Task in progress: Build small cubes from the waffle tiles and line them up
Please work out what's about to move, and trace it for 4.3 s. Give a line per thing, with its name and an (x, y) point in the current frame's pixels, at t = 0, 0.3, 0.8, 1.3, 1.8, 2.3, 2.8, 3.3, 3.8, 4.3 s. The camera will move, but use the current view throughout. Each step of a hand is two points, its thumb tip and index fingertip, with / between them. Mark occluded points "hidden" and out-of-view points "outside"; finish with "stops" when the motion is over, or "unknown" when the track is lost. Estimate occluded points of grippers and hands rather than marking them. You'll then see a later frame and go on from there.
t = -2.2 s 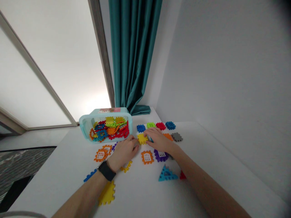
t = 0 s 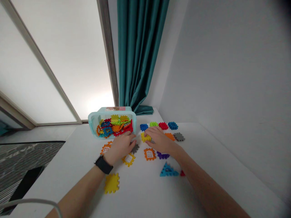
solid yellow waffle tile: (112, 183) (112, 183) (112, 183) (112, 183) (114, 175) (118, 166) (114, 159) (113, 163) (105, 167) (105, 167)
solid gray waffle tile: hidden (126, 145) (126, 145) (126, 145) (126, 145) (126, 145) (126, 145) (125, 146) (118, 151) (119, 150)
left hand: (135, 141)/(136, 139) (129, 144)/(130, 143) (117, 164)/(121, 160) (111, 167)/(116, 162) (112, 165)/(116, 161) (116, 173)/(118, 161) (113, 164)/(114, 154) (119, 164)/(125, 152) (114, 158)/(117, 151) (116, 157)/(119, 148)
right hand: (147, 141)/(145, 139) (142, 145)/(140, 143) (134, 158)/(131, 155) (126, 165)/(123, 164) (116, 185)/(116, 177) (123, 174)/(119, 166) (133, 159)/(130, 152) (129, 166)/(124, 159) (130, 167)/(124, 162) (129, 167)/(124, 162)

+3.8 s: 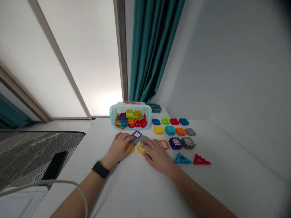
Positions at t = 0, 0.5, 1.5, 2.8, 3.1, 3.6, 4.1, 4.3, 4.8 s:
solid gray waffle tile: (135, 140) (135, 140) (135, 139) (138, 143) (146, 143) (143, 147) (139, 146) stops
left hand: (132, 145)/(135, 140) (133, 145)/(135, 138) (133, 142)/(134, 138) (139, 149)/(136, 139) (141, 154)/(140, 145) (141, 155)/(140, 142) (140, 152)/(138, 140) stops
right hand: (146, 154)/(141, 149) (146, 154)/(141, 150) (148, 151)/(142, 147) (146, 147)/(145, 138) (150, 143)/(148, 139) (148, 147)/(145, 141) (147, 151)/(142, 145) stops

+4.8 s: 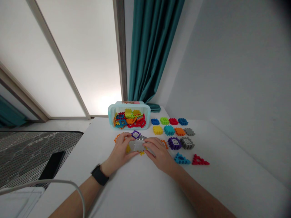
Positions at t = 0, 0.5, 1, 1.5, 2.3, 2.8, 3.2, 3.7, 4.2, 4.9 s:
solid gray waffle tile: (137, 145) (137, 145) (137, 145) (137, 146) (146, 143) (170, 139) (190, 132) (188, 132) stops
left hand: (138, 152)/(136, 141) (138, 152)/(136, 140) (138, 151)/(136, 140) (138, 152)/(137, 141) (147, 150)/(143, 139) (172, 145)/(169, 133) (183, 137)/(183, 130) (188, 138)/(188, 134) stops
right hand: (146, 150)/(142, 147) (146, 150)/(143, 148) (147, 150)/(141, 149) (147, 151)/(141, 146) (152, 148)/(148, 142) (178, 143)/(175, 135) (197, 136)/(194, 130) (196, 134)/(192, 127) (195, 135)/(190, 127) (194, 136)/(189, 128)

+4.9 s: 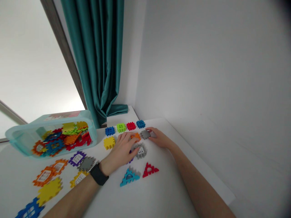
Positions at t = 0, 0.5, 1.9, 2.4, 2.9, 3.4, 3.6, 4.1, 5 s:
left hand: (138, 149)/(139, 143) (138, 149)/(139, 143) (136, 149)/(138, 143) (136, 149)/(137, 145) (117, 152)/(120, 148) (69, 165)/(75, 160) (58, 172)/(64, 167) (52, 178)/(60, 171) (54, 178)/(59, 173)
right hand: (150, 138)/(145, 130) (149, 139)/(145, 129) (148, 140)/(145, 129) (146, 139)/(142, 132) (128, 148)/(121, 143) (92, 159)/(86, 155) (82, 167)/(78, 162) (79, 167)/(77, 161) (77, 166)/(77, 159)

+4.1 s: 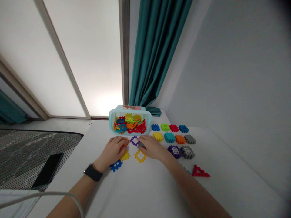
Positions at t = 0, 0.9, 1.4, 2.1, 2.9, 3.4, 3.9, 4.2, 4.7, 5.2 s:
purple waffle tile with white window: (135, 141) (135, 141) (129, 139) (136, 151) (142, 150) (138, 151) (141, 154) stops
left hand: (126, 147)/(128, 145) (126, 148)/(127, 146) (122, 137)/(124, 136) (133, 149)/(135, 147) (132, 147)/(135, 144) (136, 151)/(136, 147) (137, 155)/(137, 148) (137, 162)/(139, 148) (137, 158)/(136, 146) (138, 159)/(139, 151)
right hand: (140, 147)/(137, 142) (137, 146)/(136, 141) (132, 144)/(129, 135) (141, 157)/(137, 149) (144, 156)/(143, 147) (142, 155)/(144, 142) (142, 153)/(141, 149) (142, 153)/(141, 148) (145, 152)/(143, 146) (145, 156)/(140, 151)

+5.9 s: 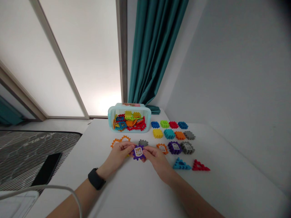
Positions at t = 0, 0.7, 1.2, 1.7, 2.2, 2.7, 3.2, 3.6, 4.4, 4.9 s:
purple waffle tile with white window: (139, 152) (139, 149) (141, 148) (140, 150) (140, 148) (140, 148) (144, 146) (165, 144) (177, 145) (176, 146)
left hand: (137, 146)/(138, 148) (136, 147)/(136, 147) (136, 145)/(137, 150) (138, 155)/(138, 147) (138, 157)/(138, 144) (137, 156)/(136, 143) (143, 154)/(140, 141) (162, 153)/(161, 140) (176, 150)/(174, 141) (174, 151)/(173, 142)
right hand: (141, 150)/(139, 155) (144, 146)/(143, 156) (144, 149)/(144, 150) (147, 152)/(142, 150) (143, 155)/(141, 144) (144, 155)/(141, 147) (148, 152)/(146, 145) (170, 151)/(167, 143) (182, 150)/(178, 143) (181, 151)/(176, 146)

